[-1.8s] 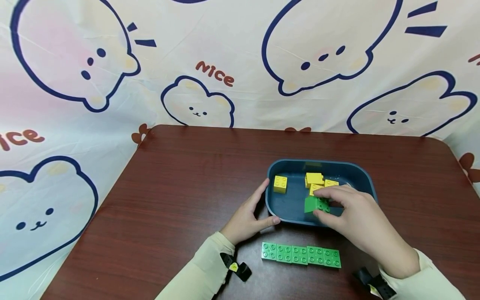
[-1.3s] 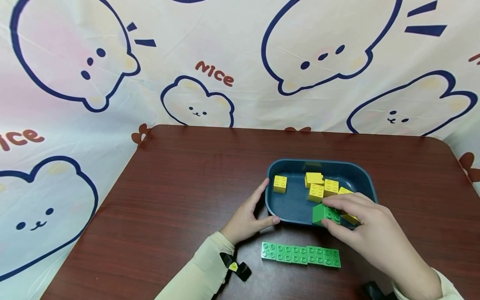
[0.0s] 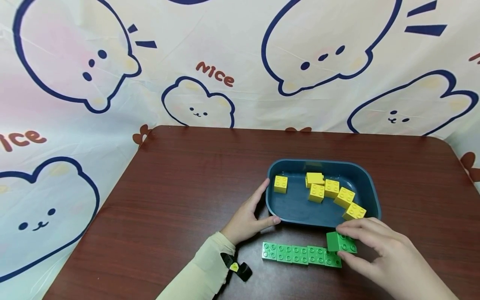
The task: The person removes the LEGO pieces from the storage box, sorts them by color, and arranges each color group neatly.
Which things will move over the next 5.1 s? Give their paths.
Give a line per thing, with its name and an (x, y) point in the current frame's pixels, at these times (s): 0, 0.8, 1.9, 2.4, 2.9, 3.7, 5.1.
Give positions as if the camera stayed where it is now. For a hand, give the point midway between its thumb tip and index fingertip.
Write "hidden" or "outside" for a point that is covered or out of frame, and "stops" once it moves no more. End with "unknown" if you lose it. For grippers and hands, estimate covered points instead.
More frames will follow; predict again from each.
green square LEGO brick: (341, 242) (355, 249) (351, 260) stops
right hand: (331, 246) (343, 250) (334, 262) (333, 261) (332, 261) (336, 243) (338, 199)

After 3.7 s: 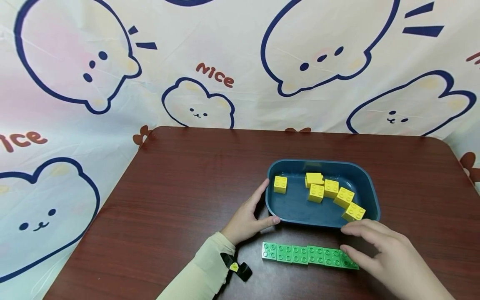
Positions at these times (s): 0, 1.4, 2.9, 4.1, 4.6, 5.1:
yellow square LEGO brick: (343, 197) (343, 197) (335, 199) (318, 221) (308, 234) (304, 242)
right hand: (336, 242) (337, 199) (331, 199) (314, 225) (303, 239) (298, 247)

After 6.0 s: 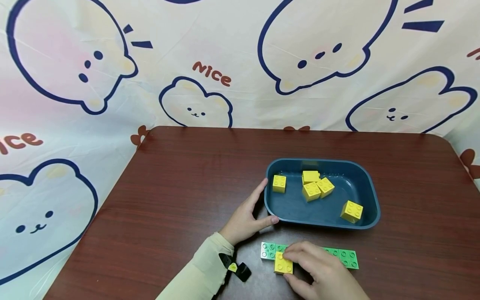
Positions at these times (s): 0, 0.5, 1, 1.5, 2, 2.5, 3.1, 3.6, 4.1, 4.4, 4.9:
yellow square LEGO brick: (283, 262) (274, 273) (270, 280) stops
right hand: (277, 270) (268, 281) (262, 287) (260, 287) (259, 288) (262, 287) (270, 281) (278, 265) (291, 248) (293, 238) (304, 224)

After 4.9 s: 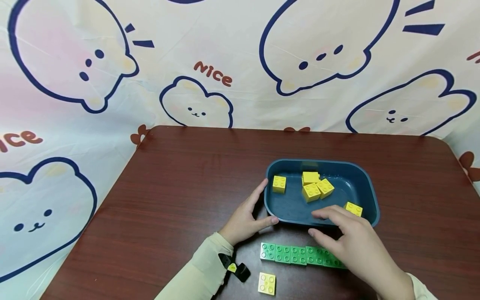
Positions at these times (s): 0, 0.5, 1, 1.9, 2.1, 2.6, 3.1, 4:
right hand: (304, 225) (314, 211) (316, 205) (322, 190) (321, 188) (318, 187) (319, 188) (321, 193)

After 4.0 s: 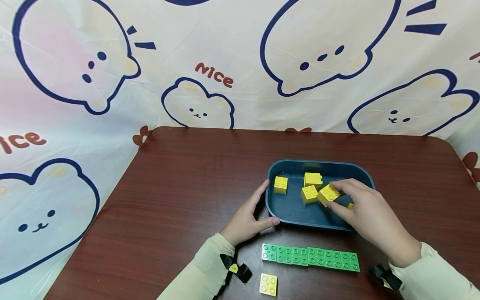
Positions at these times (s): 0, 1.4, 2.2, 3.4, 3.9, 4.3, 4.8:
yellow square LEGO brick: (329, 195) (313, 222) (304, 239) (289, 274) (286, 285) stops
right hand: (323, 194) (307, 227) (296, 243) (280, 277) (277, 286) (275, 293) (275, 293)

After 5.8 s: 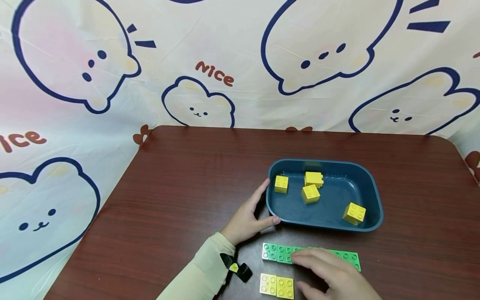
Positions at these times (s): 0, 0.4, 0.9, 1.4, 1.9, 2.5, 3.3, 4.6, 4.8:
yellow square LEGO brick: (354, 213) (354, 213) (354, 213) (354, 213) (354, 213) (354, 213) (350, 212) (344, 210) (342, 214)
right hand: (285, 273) (294, 255) (311, 231) (322, 215) (328, 205) (331, 205) (334, 207) (329, 207) (328, 210)

